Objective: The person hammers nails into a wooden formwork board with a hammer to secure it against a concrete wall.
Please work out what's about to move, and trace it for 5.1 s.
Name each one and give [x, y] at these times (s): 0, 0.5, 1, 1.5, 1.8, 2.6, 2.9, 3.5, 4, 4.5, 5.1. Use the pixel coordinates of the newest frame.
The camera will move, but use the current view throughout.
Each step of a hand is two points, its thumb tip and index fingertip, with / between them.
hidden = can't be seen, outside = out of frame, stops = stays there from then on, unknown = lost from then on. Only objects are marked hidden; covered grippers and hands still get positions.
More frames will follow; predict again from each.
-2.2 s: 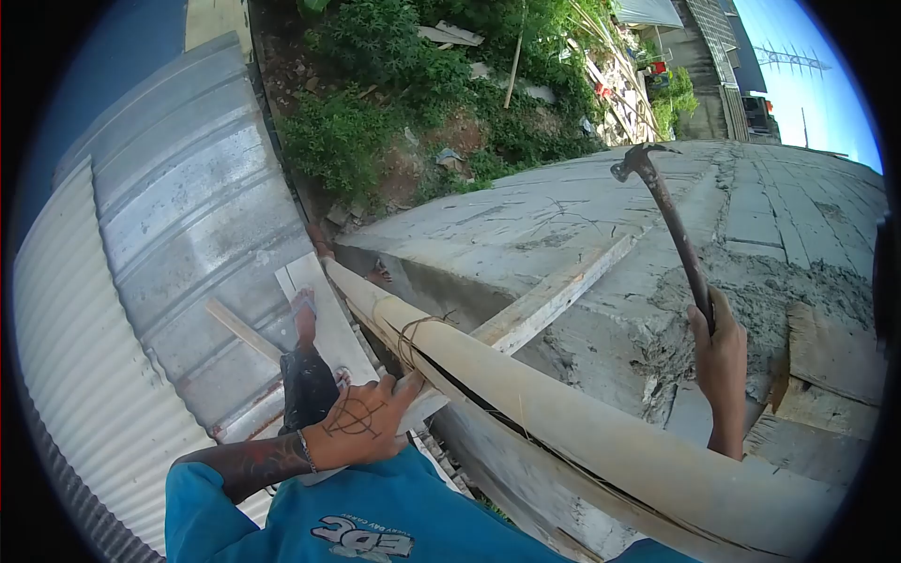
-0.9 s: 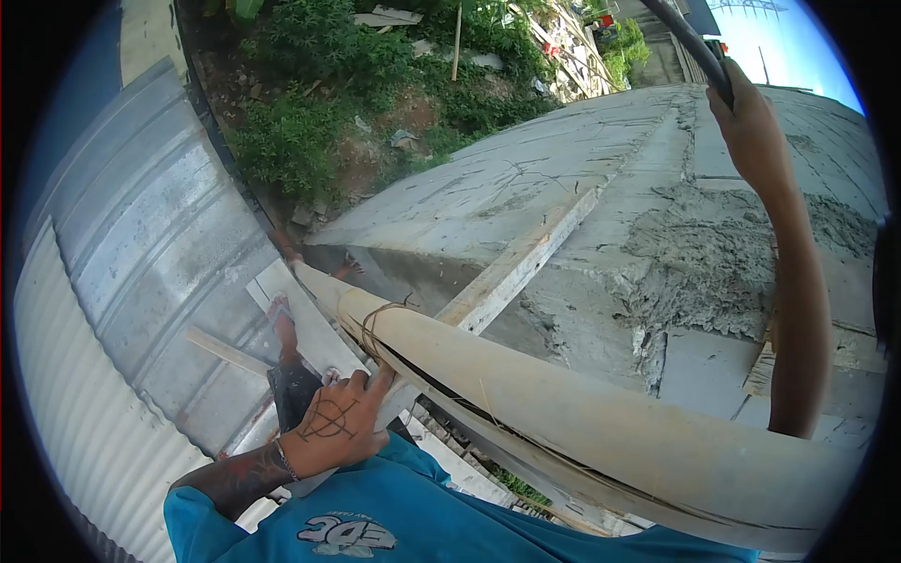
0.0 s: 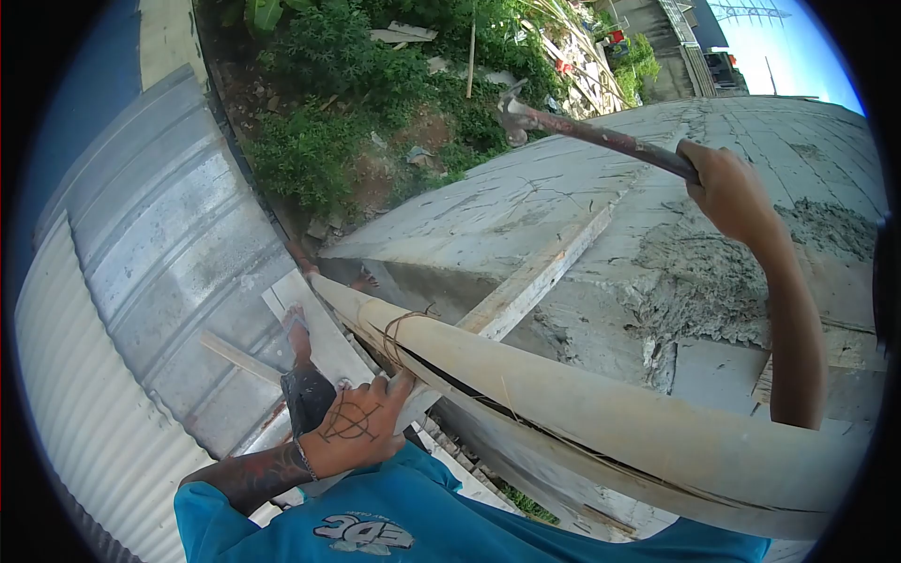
claw hammer: [598, 137] [670, 69] [683, 52] [711, 46] [825, 217] [713, 369] [695, 366] [709, 302] [707, 303] [706, 304] [677, 350]
long whitish wooden board: [494, 314] [495, 316] [491, 316] [508, 308] [534, 307] [437, 381] [442, 376] [514, 333] [492, 335] [491, 344] [438, 383]
thick bamboo pole: [542, 401] [539, 402] [533, 395] [557, 393] [585, 367] [615, 294] [610, 288] [543, 232] [487, 163] [531, 198] [568, 309]
left hand: [396, 440]/[401, 381] [398, 441]/[404, 373] [396, 439]/[401, 378] [400, 440]/[403, 371] [406, 443]/[403, 374] [406, 437]/[398, 369] [409, 438]/[401, 368] [416, 439]/[413, 370] [411, 435]/[409, 369] [407, 440]/[411, 373] [406, 441]/[401, 372]
right hand: [694, 182]/[692, 170] [693, 160]/[700, 159] [686, 127]/[692, 124] [723, 154]/[741, 173] [792, 302]/[784, 316] [711, 371]/[710, 362] [691, 366]/[691, 369] [679, 349]/[685, 357] [677, 351]/[683, 361] [676, 349]/[683, 358] [671, 342]/[678, 354]

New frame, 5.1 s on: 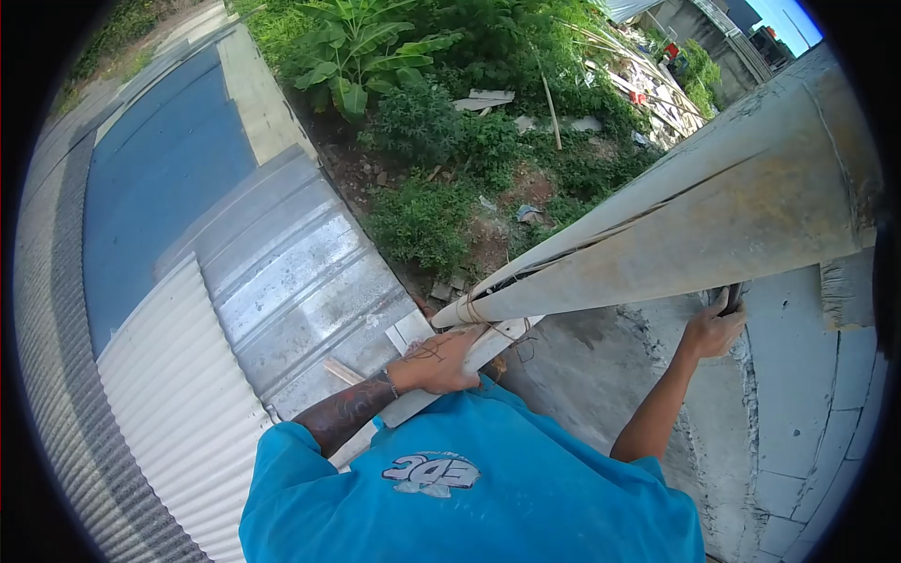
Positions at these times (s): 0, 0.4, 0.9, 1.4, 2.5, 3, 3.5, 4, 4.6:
claw hammer: [734, 296] [736, 282] [744, 240] [742, 241] [730, 298] [729, 294] [727, 272] [735, 267] [747, 266]
long whitish wooden board: [507, 332] [509, 332] [538, 313] [558, 301] [531, 295] [524, 294] [528, 283] [532, 287] hidden
thick bamboo pole: [605, 260] [602, 253] [596, 202] [454, 154] [403, 231] [398, 264] [374, 304] [372, 330] hidden
left hand: [477, 381]/[479, 327] [478, 382]/[482, 327] [474, 382]/[485, 325] [483, 383]/[495, 331] [472, 376]/[472, 306] [468, 376]/[469, 312] [467, 383]/[453, 342] [456, 385]/[450, 343] unknown
right hand: [724, 288]/[737, 302] [725, 290]/[739, 302] [727, 291]/[741, 301] [731, 295]/[741, 305] [726, 310]/[741, 306] [724, 294]/[736, 299] stops

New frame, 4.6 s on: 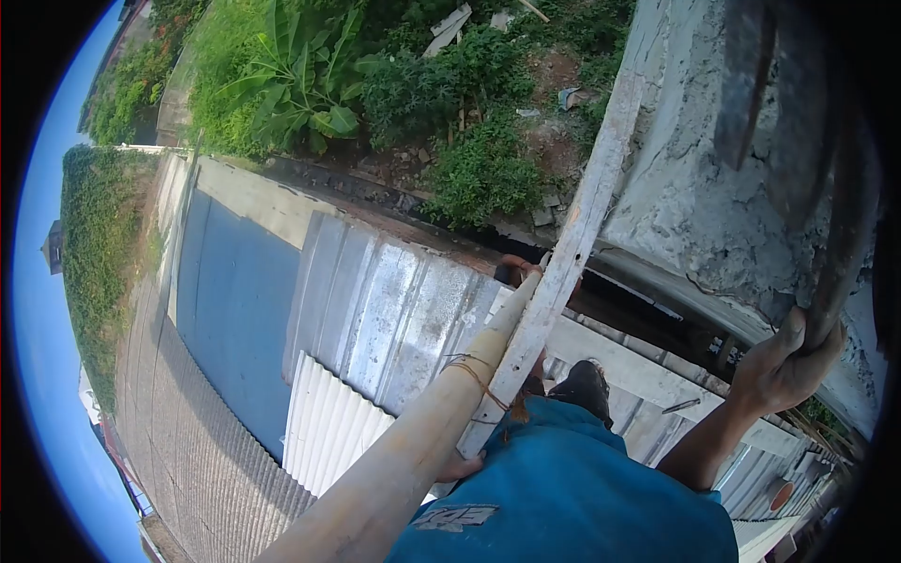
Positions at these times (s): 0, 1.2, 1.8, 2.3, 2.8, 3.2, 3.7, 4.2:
claw hammer: [845, 190] [817, 178] [832, 227] [851, 193] hidden hidden [869, 217] [855, 192]
long whitish wooden board: hidden [542, 323] [506, 395] [475, 358] [520, 321] [540, 311] [479, 347] [522, 331]
thick bamboo pole: hidden [284, 346] [505, 255] [545, 450] [508, 456] [505, 462] [493, 456] [575, 459]
right hand: [799, 314]/[826, 301] [805, 337]/[833, 331] [801, 347]/[829, 337] [792, 329]/[820, 316] [812, 305]/[824, 312] [814, 301]/[828, 311] [811, 298]/[826, 309] [805, 296]/[828, 310]

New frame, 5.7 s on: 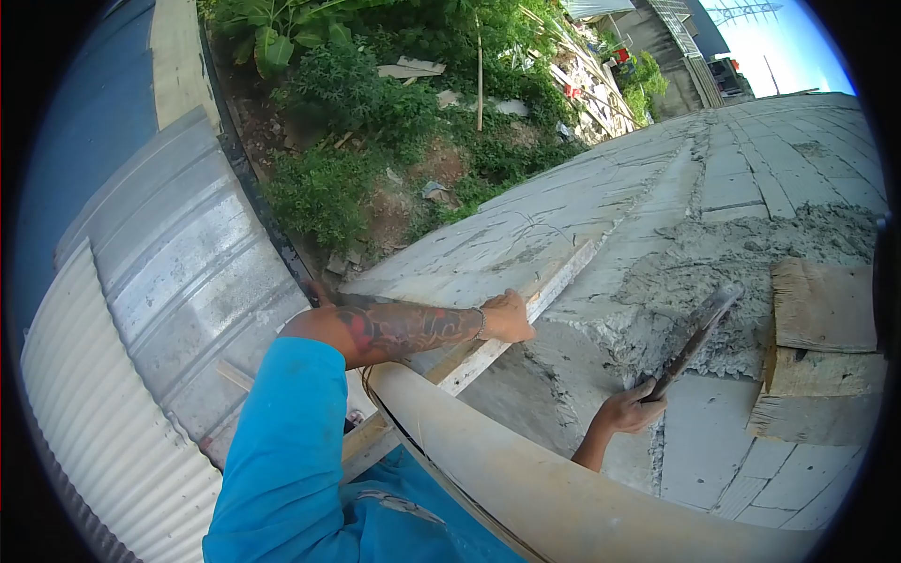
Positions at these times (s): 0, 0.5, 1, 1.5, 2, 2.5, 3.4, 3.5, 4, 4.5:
claw hammer: [690, 346] [679, 341] [591, 254] [541, 141] [576, 78] [558, 124] [605, 181] [621, 90] [617, 83] [659, 90]
long whitish wooden board: [476, 355] [466, 367] [475, 367] [475, 372] stops
thick bamboo pole: [507, 472] [530, 462] [550, 452] [546, 450] [541, 451] [533, 455] [529, 446] [527, 453] [533, 455] [528, 461]
left hand: [531, 337]/[503, 299] [505, 358]/[497, 301] [497, 347]/[496, 309] [503, 356]/[496, 310] [507, 359]/[494, 305] stops
right hand: [653, 379]/[657, 390] [653, 385]/[662, 389] [648, 322]/[661, 297] [617, 187]/[634, 178] [626, 159]/[648, 148] [628, 195]/[642, 173] [647, 209]/[656, 199] [656, 150]/[669, 145] [643, 155]/[663, 169] [644, 161]/[660, 178]

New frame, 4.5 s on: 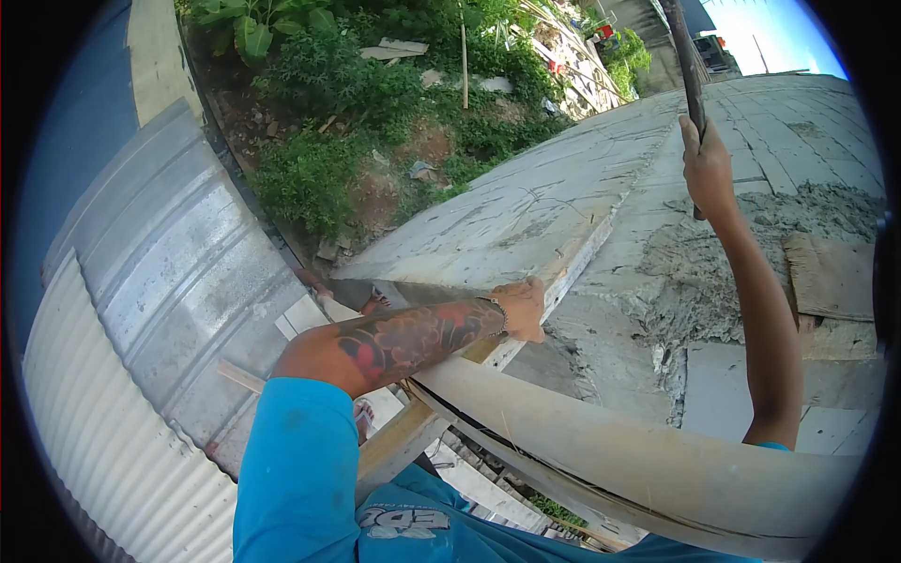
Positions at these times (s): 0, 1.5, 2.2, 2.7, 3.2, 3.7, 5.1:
claw hammer: [688, 70] [616, 198] [702, 67] [690, 73] [807, 324] [761, 388] [754, 370]
long whitish wooden board: [496, 350] [496, 347] [496, 349] [496, 350] [538, 304] [520, 519] [593, 435]
thick bamboo pole: [563, 438] [565, 420] [560, 426] [555, 427] [588, 390] [682, 397] [630, 455]
left hand: [538, 340]/[525, 278] [535, 340]/[523, 278] [538, 340]/[523, 278] [535, 338]/[523, 276] [533, 350]/[527, 286] [624, 456]/[619, 337] [572, 471]/[564, 423]
right hand: [674, 137]/[686, 153] [636, 213]/[668, 227] [676, 110]/[692, 151] [686, 113]/[701, 150] [736, 401]/[723, 397] [740, 415]/[743, 422] [735, 389]/[731, 402]

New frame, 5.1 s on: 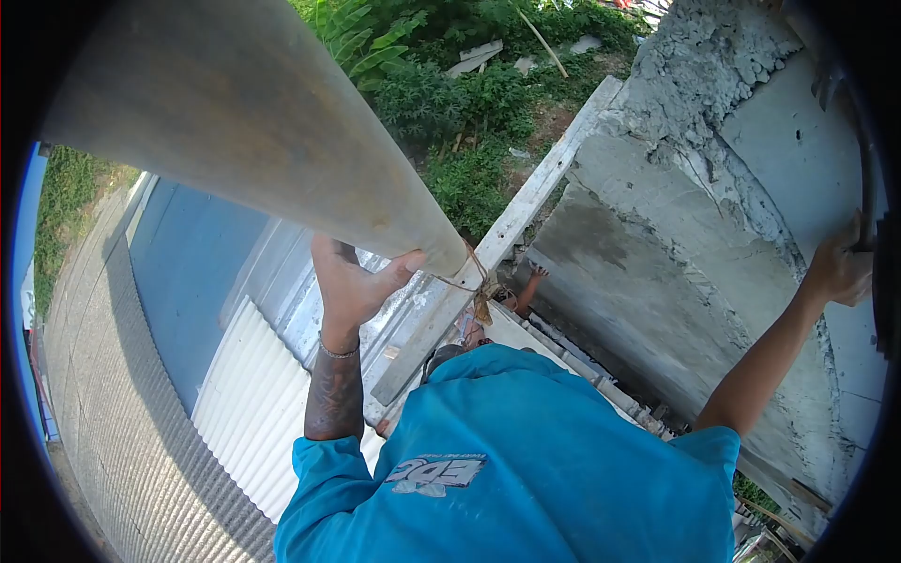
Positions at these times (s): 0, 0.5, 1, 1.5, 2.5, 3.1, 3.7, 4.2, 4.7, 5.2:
claw hammer: hidden [857, 174] [841, 258] [811, 330] [609, 441] [586, 406] [607, 403] [620, 368] [840, 214] [823, 232]
long whitish wooden board: [501, 236] [501, 239] [518, 253] [520, 252] [522, 255] [509, 255] [497, 238] [514, 209] [490, 189] [498, 196]
thick bamboo pole: [345, 176] [345, 175] [401, 211] [416, 222] [387, 211] [357, 191] [341, 169] [379, 114] [320, 156] [338, 212]
left hand: [424, 253]/[375, 194] [428, 249]/[378, 199] [445, 244]/[394, 212] [441, 240]/[397, 216] [449, 236]/[402, 213] [439, 234]/[385, 205] [433, 219]/[378, 190] [467, 195]/[406, 160] [428, 216]/[390, 194] [430, 235]/[389, 197]
right hand: [856, 205]/[862, 235] [858, 203]/[866, 236] [856, 213]/[865, 239] [796, 344]/[804, 350] [597, 451]/[582, 465] [585, 423]/[584, 440] [595, 416]/[590, 433] [607, 397]/[607, 414] [804, 241]/[815, 259] [808, 202]/[813, 237]

